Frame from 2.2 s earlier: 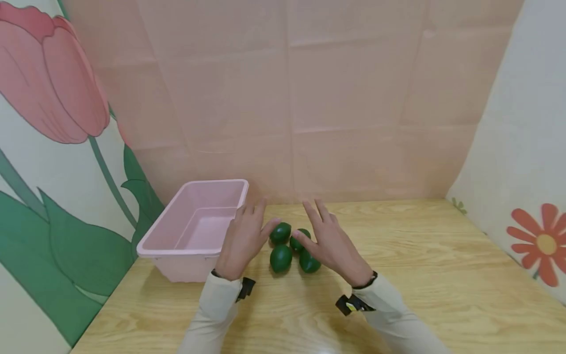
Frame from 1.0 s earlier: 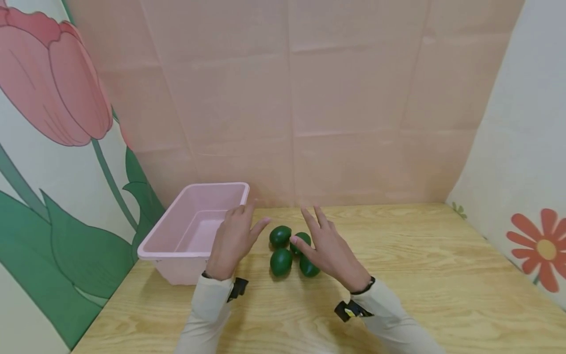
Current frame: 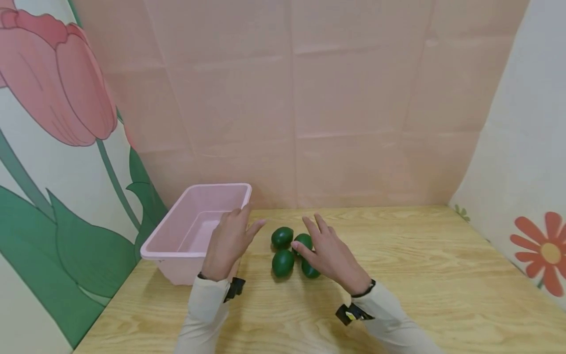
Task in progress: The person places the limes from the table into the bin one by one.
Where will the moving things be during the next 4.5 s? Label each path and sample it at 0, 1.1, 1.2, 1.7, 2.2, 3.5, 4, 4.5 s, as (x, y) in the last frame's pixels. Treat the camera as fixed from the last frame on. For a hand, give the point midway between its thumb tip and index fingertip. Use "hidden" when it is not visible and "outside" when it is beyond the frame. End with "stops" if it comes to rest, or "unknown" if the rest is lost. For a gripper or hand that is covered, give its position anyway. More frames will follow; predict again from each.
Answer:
left hand: (269, 213) (257, 212) (256, 212) (251, 212) (248, 212) (235, 211) (230, 212) (225, 212)
right hand: (309, 231) (308, 235) (308, 236) (308, 237) (308, 239) (308, 245) stops

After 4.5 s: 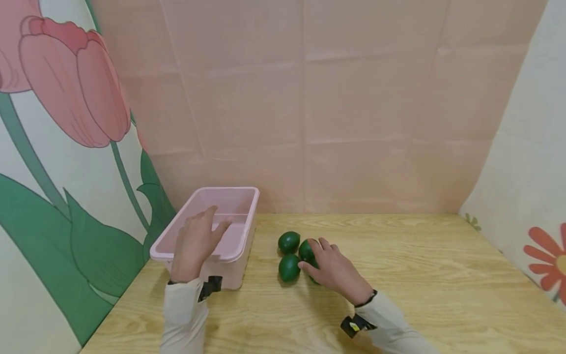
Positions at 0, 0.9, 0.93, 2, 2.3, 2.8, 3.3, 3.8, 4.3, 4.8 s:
left hand: (233, 215) (225, 214) (224, 214) (212, 214) (208, 215) (202, 217) (198, 220) (193, 224) (190, 228) (189, 230)
right hand: (314, 253) (315, 256) (315, 256) (317, 258) (317, 259) (317, 260) (318, 261) (317, 263) (319, 267) (320, 267)

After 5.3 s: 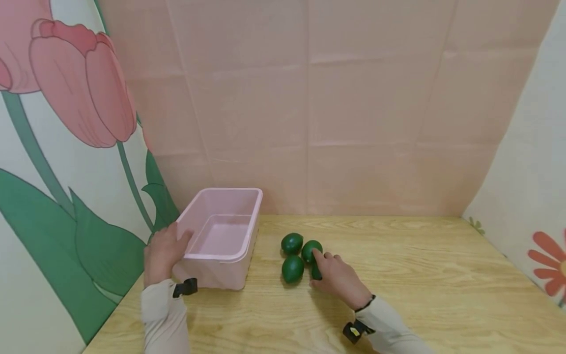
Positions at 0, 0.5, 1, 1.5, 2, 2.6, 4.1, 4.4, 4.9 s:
green lime: (318, 270) (319, 270) (319, 269) (319, 268) (319, 266) (318, 263) (315, 260) stops

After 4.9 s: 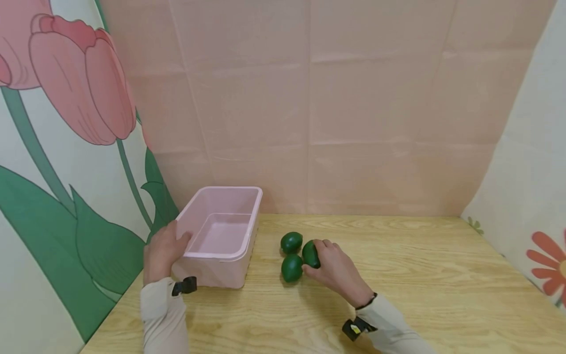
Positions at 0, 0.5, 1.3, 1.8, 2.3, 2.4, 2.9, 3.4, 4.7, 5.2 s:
green lime: (314, 256) (313, 255) (312, 254) (310, 251) (309, 251) (309, 250) (307, 248) (306, 246) (304, 241) (302, 238)
right hand: (319, 256) (318, 254) (317, 253) (315, 250) (314, 248) (314, 248) (313, 246) (313, 243) (309, 238) (307, 236)

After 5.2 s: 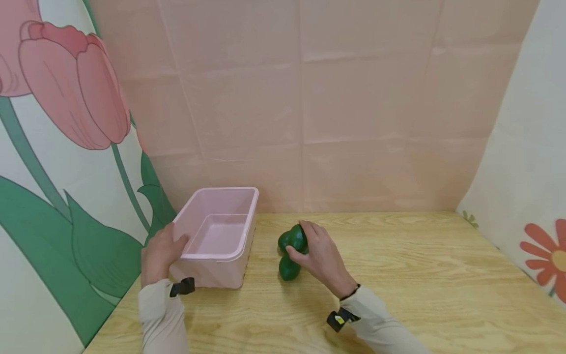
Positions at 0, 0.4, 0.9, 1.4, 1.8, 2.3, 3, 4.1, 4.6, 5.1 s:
green lime: (298, 237) (295, 235) (293, 234) (292, 233) (289, 233) (286, 231) (283, 229) (275, 229) stops
right hand: (303, 235) (300, 233) (299, 232) (298, 230) (294, 230) (291, 229) (288, 227) (280, 226) stops

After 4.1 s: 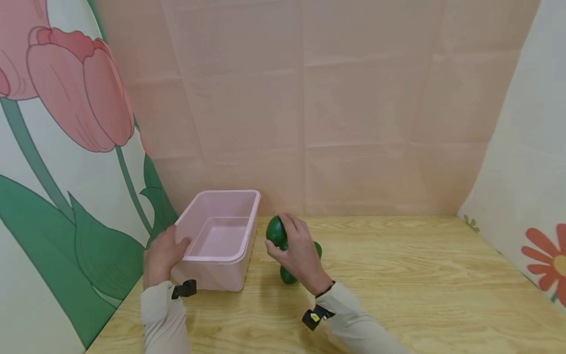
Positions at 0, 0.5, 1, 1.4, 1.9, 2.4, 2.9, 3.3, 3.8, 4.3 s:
green lime: (277, 231) (275, 231) (273, 231) (272, 229) (270, 229) (269, 229) (266, 230) (263, 231) (259, 232) (253, 231)
right hand: (282, 229) (280, 229) (278, 229) (279, 226) (277, 228) (276, 228) (273, 228) (270, 229) (265, 231) (259, 229)

